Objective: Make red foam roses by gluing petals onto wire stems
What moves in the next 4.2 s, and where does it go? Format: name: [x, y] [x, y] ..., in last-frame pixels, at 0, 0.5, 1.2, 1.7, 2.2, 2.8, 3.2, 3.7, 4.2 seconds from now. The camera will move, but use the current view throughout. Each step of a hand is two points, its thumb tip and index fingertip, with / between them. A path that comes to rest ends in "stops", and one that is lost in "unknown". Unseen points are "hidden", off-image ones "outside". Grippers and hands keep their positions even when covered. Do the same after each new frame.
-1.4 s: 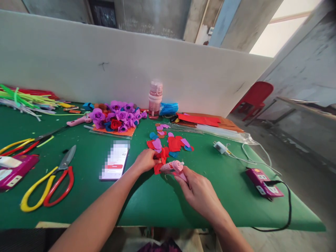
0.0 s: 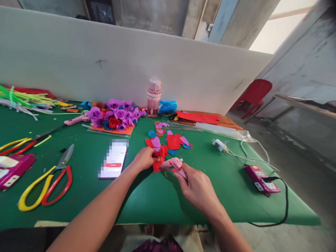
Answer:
pink hot glue gun: [175, 165] [179, 163] [176, 164] [175, 165] [178, 164] [203, 157] stops
red foam rose on wire stem: [162, 152] [162, 152] [163, 152] [162, 151] [163, 152] [151, 143] [152, 136] [150, 124] [150, 126]
red foam petal: [157, 166] [158, 166] [158, 166] [157, 166] [159, 166] [157, 159] [155, 154] [167, 131] [169, 131]
left hand: [158, 160]/[156, 162] [158, 160]/[156, 161] [159, 160]/[157, 162] [158, 159]/[157, 161] [158, 159]/[156, 162] [159, 151]/[158, 150] [156, 145]/[156, 144] [150, 128]/[150, 129] [152, 133]/[154, 136]
right hand: [178, 173]/[178, 174] [183, 172]/[184, 175] [179, 174]/[180, 175] [179, 174]/[180, 175] [180, 173]/[181, 174] [204, 159]/[207, 167] [166, 149]/[164, 152] [169, 132]/[168, 134] [172, 131]/[170, 137]

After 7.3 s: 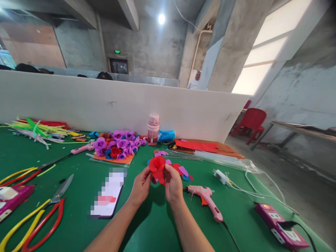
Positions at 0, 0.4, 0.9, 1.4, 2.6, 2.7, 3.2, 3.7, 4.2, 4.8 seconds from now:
left hand: [155, 172]/[159, 170] [156, 171]/[159, 171] [157, 172]/[158, 175] [156, 171]/[157, 176] [150, 168]/[148, 169] [148, 167]/[146, 168] [152, 168]/[152, 169] [154, 170]/[155, 167] stops
right hand: [165, 166]/[162, 167] [157, 173]/[156, 166] [158, 170]/[158, 170] [155, 168]/[155, 167] [153, 170]/[153, 169] [154, 169]/[154, 169] [154, 169]/[154, 168] [155, 168]/[156, 165] [153, 169]/[153, 165] [155, 170]/[153, 168]

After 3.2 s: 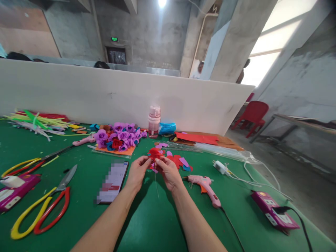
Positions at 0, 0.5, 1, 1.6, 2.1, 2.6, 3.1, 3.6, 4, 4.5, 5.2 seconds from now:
pink hot glue gun: [204, 183] [204, 183] [204, 183] [204, 183] [204, 183] [204, 184] [200, 183] [180, 167] [176, 165] stops
right hand: [156, 159]/[156, 159] [157, 158]/[157, 156] [155, 160]/[154, 156] [156, 160]/[154, 158] [161, 155]/[160, 157] [205, 188]/[209, 191] [203, 190]/[200, 188] [178, 177]/[180, 173] [175, 175]/[176, 169] stops

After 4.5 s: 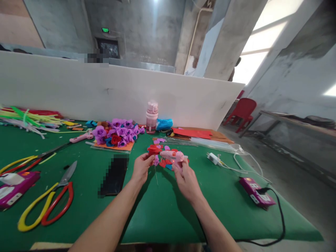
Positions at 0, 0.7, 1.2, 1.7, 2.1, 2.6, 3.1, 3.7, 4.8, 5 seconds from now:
pink hot glue gun: [175, 157] [175, 157] [175, 157] [175, 156] [177, 157] [172, 160] [170, 159] [170, 159] [185, 164] [184, 165]
red foam rose on wire stem: [154, 150] [154, 150] [154, 150] [154, 150] [154, 150] [155, 150] [156, 150] [156, 150] [147, 147] [147, 146]
left hand: [157, 156]/[155, 156] [157, 155]/[155, 155] [157, 155]/[155, 156] [157, 155]/[156, 155] [157, 155]/[155, 156] [157, 158]/[156, 154] [158, 159]/[157, 156] [158, 158]/[157, 156] [152, 151]/[149, 151] [152, 151]/[149, 150]
right hand: [174, 165]/[174, 159] [174, 166]/[174, 158] [174, 166]/[174, 158] [174, 166]/[174, 159] [176, 166]/[177, 159] [172, 170]/[171, 164] [170, 169]/[170, 162] [169, 168]/[170, 161] [183, 167]/[186, 171] [181, 166]/[185, 171]

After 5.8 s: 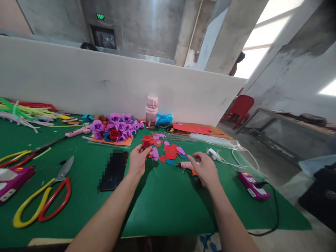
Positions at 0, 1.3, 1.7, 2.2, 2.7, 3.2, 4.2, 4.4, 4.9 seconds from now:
red foam rose on wire stem: [149, 141] [149, 144] [149, 143] [154, 145] stops
left hand: [153, 146]/[150, 145] [153, 148]/[150, 146] [155, 148]/[150, 146] [159, 150]/[152, 146] [158, 150]/[153, 145] [153, 148]/[151, 148] stops
right hand: [187, 156]/[190, 158] [153, 152]/[150, 147] [156, 148]/[154, 147] [158, 148]/[158, 148] [157, 148]/[157, 146] [158, 147]/[159, 146] [156, 149]/[158, 146] stops

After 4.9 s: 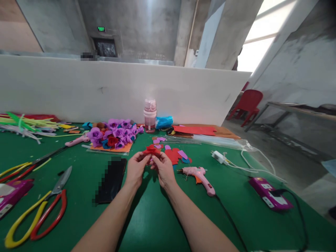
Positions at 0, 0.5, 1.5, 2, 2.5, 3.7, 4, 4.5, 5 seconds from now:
red foam rose on wire stem: [152, 151] [151, 151] [146, 150] [145, 150] [146, 147] [145, 149] [144, 149] [145, 149] [147, 147]
right hand: [151, 156]/[153, 154] [151, 155]/[153, 152] [150, 158]/[151, 158] [149, 160]/[150, 160] stops

